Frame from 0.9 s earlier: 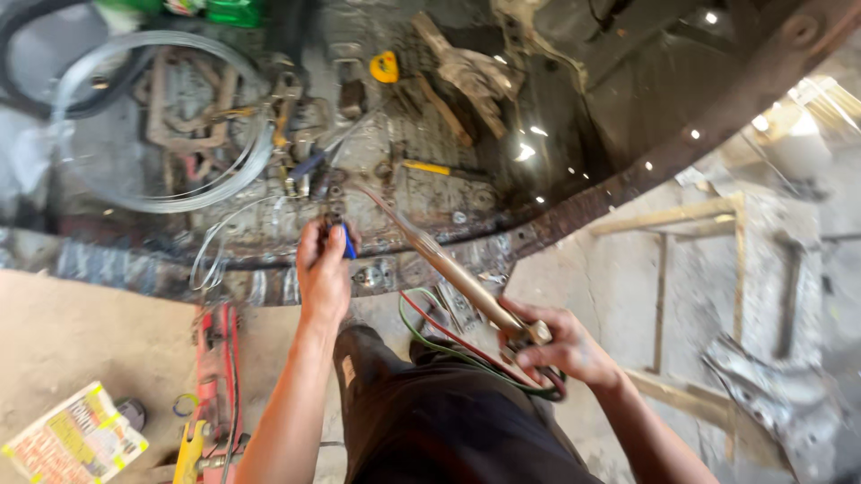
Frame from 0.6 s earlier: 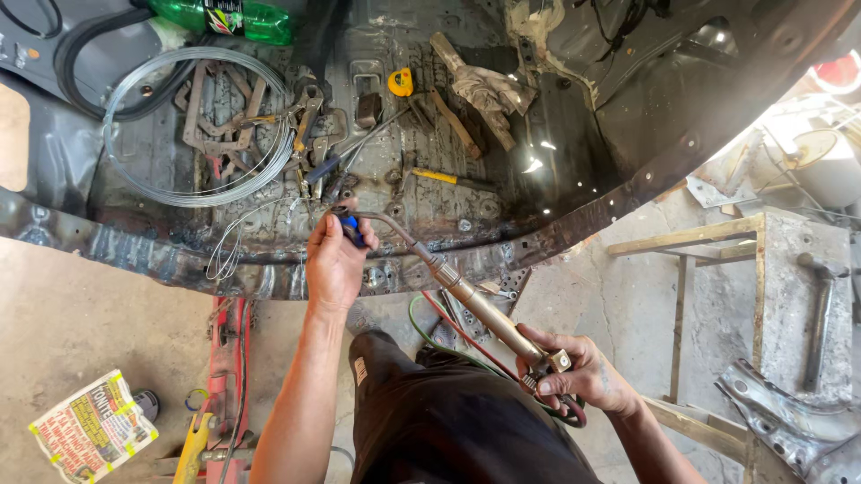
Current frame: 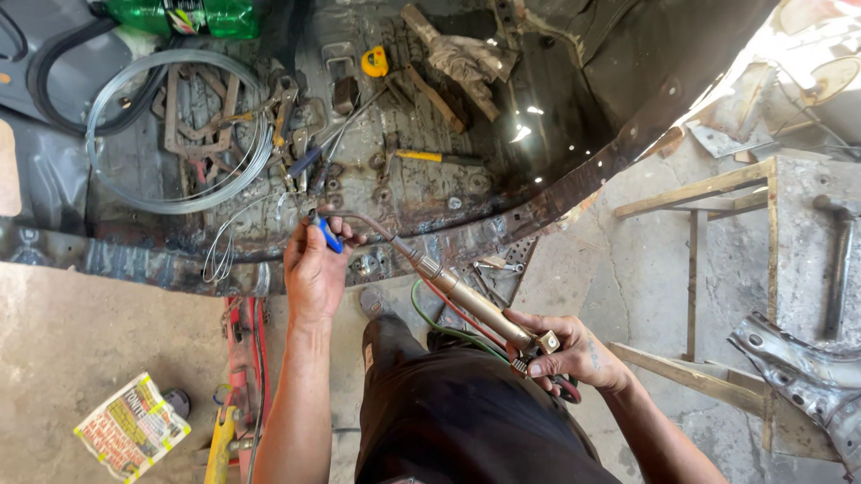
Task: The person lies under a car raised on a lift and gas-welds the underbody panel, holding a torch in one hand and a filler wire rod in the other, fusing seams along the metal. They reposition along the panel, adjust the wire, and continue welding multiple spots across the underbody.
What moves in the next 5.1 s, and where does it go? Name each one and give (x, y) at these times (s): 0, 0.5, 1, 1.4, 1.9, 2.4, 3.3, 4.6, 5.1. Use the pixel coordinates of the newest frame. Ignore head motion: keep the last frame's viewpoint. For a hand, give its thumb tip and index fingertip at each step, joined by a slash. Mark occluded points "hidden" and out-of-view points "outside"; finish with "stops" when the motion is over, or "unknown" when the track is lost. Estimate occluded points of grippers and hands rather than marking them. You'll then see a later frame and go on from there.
brass gas welding torch: (455, 289) (438, 301) (425, 293) (444, 271) (473, 269) (444, 252) (443, 246) (434, 271) (432, 279)
blue lighter: (327, 234) (298, 250) (289, 220) (351, 229) (362, 173) stops
left hand: (309, 232)/(327, 217) (288, 240)/(312, 252) (295, 215)/(322, 227) (373, 235)/(376, 236) (375, 199)/(365, 180) (316, 321)/(316, 321) (309, 317)/(309, 322) (317, 317)/(320, 317) (316, 313)/(319, 312)
right hand: (530, 370)/(509, 311) (514, 379)/(491, 319) (483, 379)/(475, 322) (465, 368)/(477, 311) (466, 371)/(494, 318) (444, 349)/(460, 303) (472, 324)/(473, 280) (457, 352)/(456, 312) (454, 366)/(454, 325)

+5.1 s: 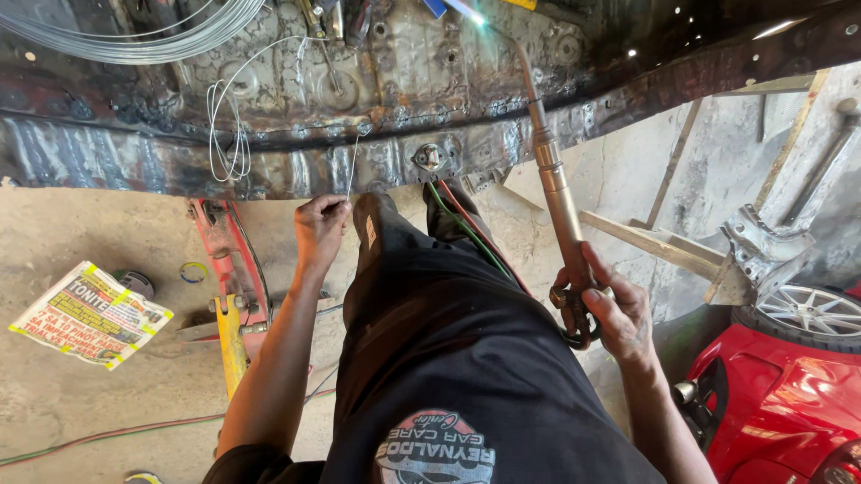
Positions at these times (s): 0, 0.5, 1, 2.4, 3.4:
brass gas welding torch: (556, 188) (482, 188) (458, 185) stops
short thin filler wire rod: (352, 167) (358, 161) (364, 162) stops
left hand: (347, 203)/(348, 201) (353, 197)/(353, 197) (360, 194)/(361, 194) (364, 194)/(366, 194) (366, 195)/(368, 196)
right hand: (591, 293)/(587, 247) (525, 261)/(522, 222) (491, 234)/(482, 199) stops

